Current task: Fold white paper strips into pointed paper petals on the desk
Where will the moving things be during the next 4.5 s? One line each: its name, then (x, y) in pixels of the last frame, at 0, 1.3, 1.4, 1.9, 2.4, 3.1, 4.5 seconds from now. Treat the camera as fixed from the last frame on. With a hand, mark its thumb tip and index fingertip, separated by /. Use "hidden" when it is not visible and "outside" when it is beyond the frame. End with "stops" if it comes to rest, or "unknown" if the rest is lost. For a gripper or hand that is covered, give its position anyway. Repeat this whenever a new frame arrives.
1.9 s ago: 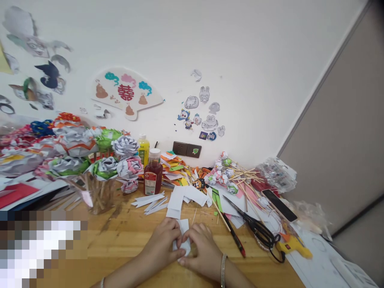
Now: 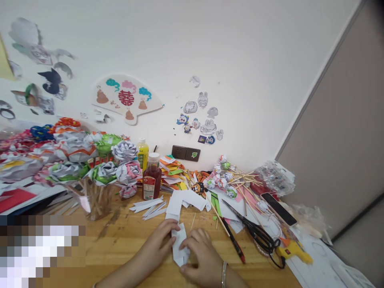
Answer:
white folded paper piece: (179, 245) (186, 232) (187, 232) (188, 234) (185, 243) stops
left hand: (173, 237)/(180, 233) (182, 260)/(192, 241) (182, 260)/(192, 241) (176, 241)/(184, 238) (182, 250)/(180, 260) (184, 260)/(185, 263) (184, 252)/(181, 253)
right hand: (184, 272)/(181, 252) (189, 242)/(184, 245) (188, 242)/(183, 245) (195, 236)/(191, 240) (190, 250)/(187, 256) (186, 264)/(186, 262) (190, 253)/(189, 252)

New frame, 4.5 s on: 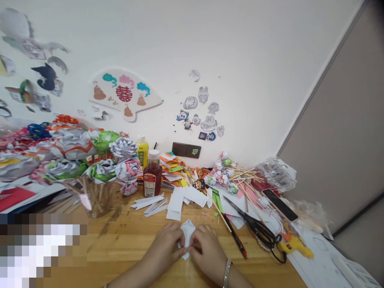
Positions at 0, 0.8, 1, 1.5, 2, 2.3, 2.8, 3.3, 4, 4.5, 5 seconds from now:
left hand: (186, 247)/(183, 248) (183, 249)/(183, 248) (182, 248)/(183, 248) (176, 237)/(178, 234) (170, 237)/(183, 223) (171, 236)/(183, 222) (176, 236)/(174, 243) (176, 235)/(175, 241) (177, 229)/(179, 234) (180, 237)/(183, 241) (178, 238)/(180, 237)
right hand: (191, 249)/(190, 247) (194, 249)/(192, 244) (191, 249)/(192, 242) (184, 262)/(189, 242) (199, 243)/(196, 236) (197, 236)/(194, 240) (195, 236)/(194, 233) (196, 239)/(197, 242) (198, 234)/(198, 239) (190, 239)/(190, 238) (190, 240)/(190, 240)

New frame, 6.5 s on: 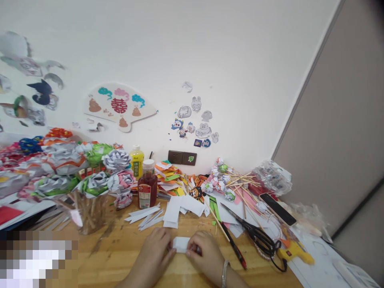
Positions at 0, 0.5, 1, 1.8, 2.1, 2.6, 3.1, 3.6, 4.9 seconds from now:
white folded paper piece: (181, 245) (184, 244) (183, 243) (182, 242) (185, 243) (184, 243) (188, 257) (187, 263) (182, 257)
left hand: (172, 248)/(172, 251) (172, 247)/(172, 249) (173, 244)/(173, 249) (172, 244)/(172, 247) (172, 243)/(172, 246) (170, 248)/(177, 246) (181, 270)/(195, 270) (172, 255)/(187, 244) (177, 256)/(184, 250)
right hand: (189, 254)/(188, 252) (194, 249)/(195, 249) (196, 244)/(194, 249) (181, 249)/(182, 248) (191, 251)/(187, 252) (200, 248)/(191, 249) (191, 265)/(186, 241) (191, 271)/(179, 255) (192, 255)/(188, 253)

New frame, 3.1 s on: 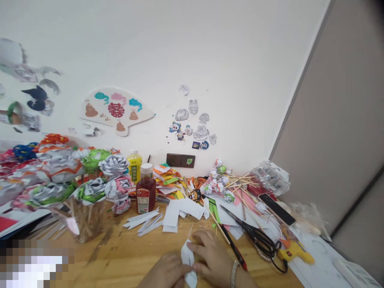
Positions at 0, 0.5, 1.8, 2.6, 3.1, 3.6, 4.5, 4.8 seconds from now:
white folded paper piece: (188, 262) (187, 268) (182, 262) (183, 263) (184, 265) (184, 267) (181, 271) (183, 277)
left hand: (181, 276)/(196, 275) (172, 260)/(187, 248) (177, 261)/(184, 255) (178, 259)/(183, 255) (176, 259)/(180, 266) (179, 265)/(183, 265) (180, 264)/(178, 275) (186, 266)/(180, 282)
right hand: (191, 270)/(186, 246) (191, 276)/(179, 260) (192, 260)/(188, 258) (192, 255)/(189, 257) (192, 258)/(188, 259) (191, 258)/(187, 261) (188, 265)/(185, 267) (183, 268)/(188, 282)

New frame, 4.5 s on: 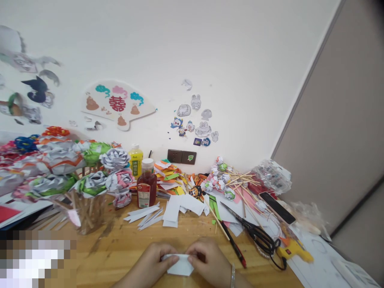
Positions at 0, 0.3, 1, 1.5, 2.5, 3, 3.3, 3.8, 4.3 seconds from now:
white folded paper piece: (181, 265) (182, 271) (183, 273) (184, 257) (184, 252) (184, 252) (184, 252) (181, 250) (186, 251)
left hand: (179, 258)/(177, 269) (185, 260)/(179, 275) (186, 261)/(179, 272) (176, 250)/(180, 250) (175, 255)/(176, 261) (173, 250)/(176, 257) (172, 250)/(175, 256) (176, 253)/(183, 253) (173, 257)/(183, 255)
right hand: (188, 260)/(184, 261) (183, 262)/(187, 276) (186, 265)/(184, 274) (197, 250)/(189, 251) (195, 258)/(194, 259) (193, 257)/(193, 255) (195, 254)/(195, 256) (193, 255)/(182, 258) (203, 260)/(193, 259)

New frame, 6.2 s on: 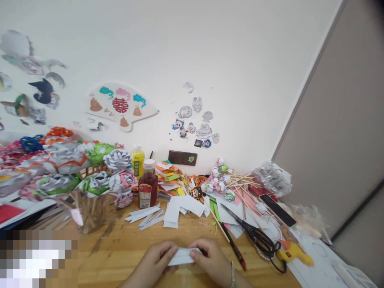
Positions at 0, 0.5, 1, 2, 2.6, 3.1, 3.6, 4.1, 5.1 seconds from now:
white folded paper piece: (183, 256) (183, 260) (184, 257) (183, 255) (183, 264) (182, 262) (183, 265) (185, 261) (184, 254)
left hand: (181, 247)/(176, 264) (182, 252)/(185, 256) (180, 249)/(185, 251) (186, 254)/(184, 255) (187, 262)/(180, 264) (186, 256)/(180, 263) (186, 262)/(180, 269) (185, 255)/(180, 265) (182, 253)/(180, 259)
right hand: (190, 254)/(187, 255) (191, 251)/(184, 252) (191, 248)/(184, 250) (188, 252)/(185, 249) (186, 262)/(186, 264) (185, 259)/(187, 265) (186, 261)/(187, 267) (184, 265)/(186, 262) (189, 253)/(187, 252)

